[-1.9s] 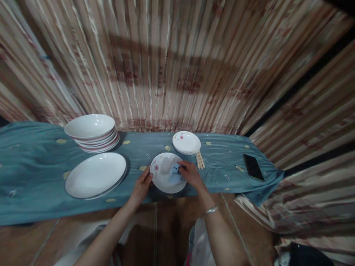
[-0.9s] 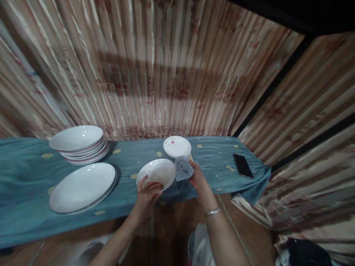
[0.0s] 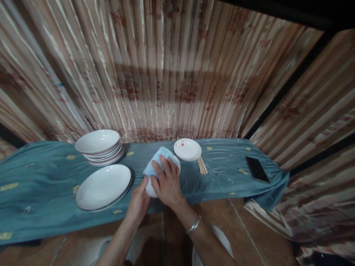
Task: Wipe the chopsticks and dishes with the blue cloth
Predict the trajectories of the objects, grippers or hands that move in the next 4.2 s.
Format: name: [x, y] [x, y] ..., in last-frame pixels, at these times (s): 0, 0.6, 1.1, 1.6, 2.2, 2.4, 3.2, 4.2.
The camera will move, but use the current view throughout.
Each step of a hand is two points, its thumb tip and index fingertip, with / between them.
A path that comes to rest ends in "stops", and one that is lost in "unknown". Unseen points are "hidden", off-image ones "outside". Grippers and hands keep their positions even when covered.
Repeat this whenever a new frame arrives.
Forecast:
blue cloth: [159, 160] [171, 168] [176, 167] [169, 170] [157, 183] [161, 171] [171, 170] [157, 186]
white dish with pink flowers: [161, 174] [156, 176] [160, 176] [159, 180] [158, 176] [164, 175] [157, 180] [156, 183]
left hand: [148, 177]/[154, 174] [141, 176]/[147, 172] [146, 178]/[152, 176] [147, 181]/[151, 175] [147, 179]/[150, 176] [154, 183]/[157, 178] [146, 180]/[147, 177] [143, 180]/[148, 175]
right hand: [152, 178]/[152, 163] [170, 168]/[172, 160] [175, 167]/[176, 159] [170, 175]/[170, 165] [156, 197]/[155, 180] [155, 186]/[153, 171] [173, 171]/[171, 166] [153, 211]/[147, 194]

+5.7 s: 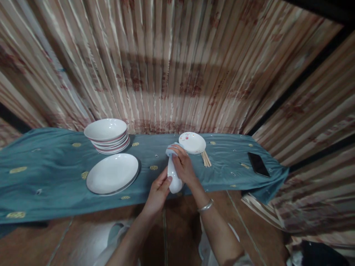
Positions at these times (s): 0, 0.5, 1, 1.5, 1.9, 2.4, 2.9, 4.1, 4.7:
blue cloth: [172, 150] [183, 153] [181, 162] [174, 174] [166, 172] [165, 165] [169, 158] [167, 172] [179, 157]
white dish with pink flowers: [175, 169] [175, 170] [164, 164] [162, 165] [163, 166] [169, 162] [173, 163] [169, 164] [173, 167]
left hand: [174, 176]/[175, 164] [171, 173]/[171, 163] [153, 166]/[151, 158] [152, 165]/[150, 157] [153, 165]/[154, 158] [156, 165]/[161, 162] [171, 169]/[168, 162] [165, 169]/[162, 160] [171, 172]/[168, 162]
right hand: [175, 155]/[167, 150] [184, 152]/[178, 153] [181, 159]/[177, 157] [173, 177]/[178, 165] [164, 188]/[162, 172] [163, 178]/[160, 164] [172, 165]/[172, 151] [170, 177]/[169, 163] [180, 158]/[178, 149]

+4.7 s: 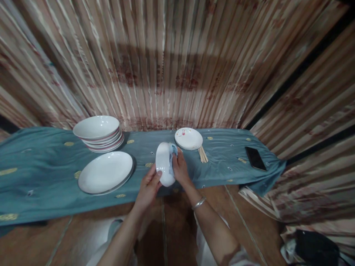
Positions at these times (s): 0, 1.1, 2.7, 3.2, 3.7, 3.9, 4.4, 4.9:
blue cloth: [173, 154] [183, 171] hidden [195, 157] [194, 155] [194, 154] [192, 153] [178, 158]
white dish with pink flowers: [167, 164] [170, 160] [188, 143] [189, 140] stops
left hand: [163, 170]/[162, 159] [174, 179]/[179, 170] [188, 153]/[173, 140] [188, 148]/[174, 138] [188, 148]/[176, 138] [186, 148]/[176, 138] [184, 147]/[177, 137] [169, 157]/[165, 146]
right hand: [174, 155]/[173, 146] [177, 174]/[171, 169] unknown

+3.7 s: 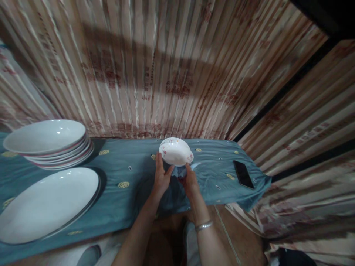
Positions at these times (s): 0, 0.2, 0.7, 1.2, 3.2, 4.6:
blue cloth: [180, 172] [179, 171] [177, 170] [160, 179] [93, 178] [149, 195]
white dish with dark rim: [50, 205] [50, 205] [50, 205] [50, 205] [52, 205] [138, 194]
left hand: [173, 165]/[161, 152] [171, 164]/[160, 151] [169, 161]/[163, 149] [150, 176]/[146, 162] [28, 221]/[6, 203] [129, 203]/[131, 197]
right hand: [186, 162]/[181, 164] [184, 162]/[181, 164] [181, 161]/[178, 162] [161, 171]/[159, 179] [91, 189]/[95, 188] [153, 194]/[156, 181]

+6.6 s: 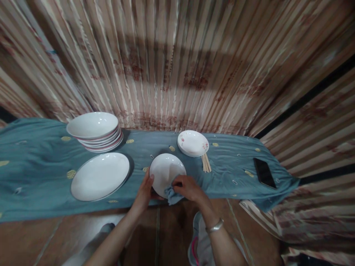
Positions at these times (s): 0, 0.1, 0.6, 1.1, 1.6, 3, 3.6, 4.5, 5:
blue cloth: [172, 194] [174, 190] [173, 165] [155, 167] [158, 187] [157, 181] [165, 161] [174, 175] [160, 184]
right hand: [175, 187]/[170, 189] [178, 183]/[173, 184] [174, 168]/[172, 159] [160, 173]/[153, 165] [161, 193]/[157, 193] [161, 187]/[150, 176] [169, 162]/[165, 151] [178, 179]/[172, 171] [166, 190]/[156, 180]

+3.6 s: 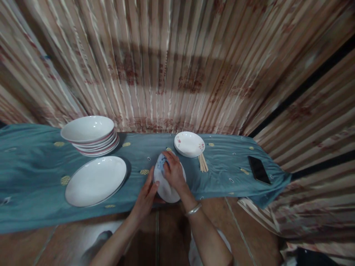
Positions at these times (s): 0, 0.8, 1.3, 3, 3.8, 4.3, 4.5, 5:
blue cloth: [163, 163] [172, 176] [158, 185] [157, 195] [159, 167] [173, 163] [174, 169] [161, 168]
white dish with dark rim: [169, 178] [163, 177] [163, 173] [165, 171] [170, 175] [171, 181] [169, 181] [170, 178]
left hand: [160, 181]/[154, 167] [153, 179]/[148, 168] [152, 178]/[145, 167] [152, 178]/[149, 164] [159, 182]/[155, 167] [160, 186]/[155, 170] [157, 185]/[151, 170] [158, 183]/[151, 169]
right hand: [166, 163]/[162, 153] [176, 180]/[170, 172] [164, 191]/[153, 182] [160, 195]/[153, 189] [163, 172]/[157, 158] [179, 164]/[177, 155] [180, 170]/[178, 160] [164, 171]/[160, 161]

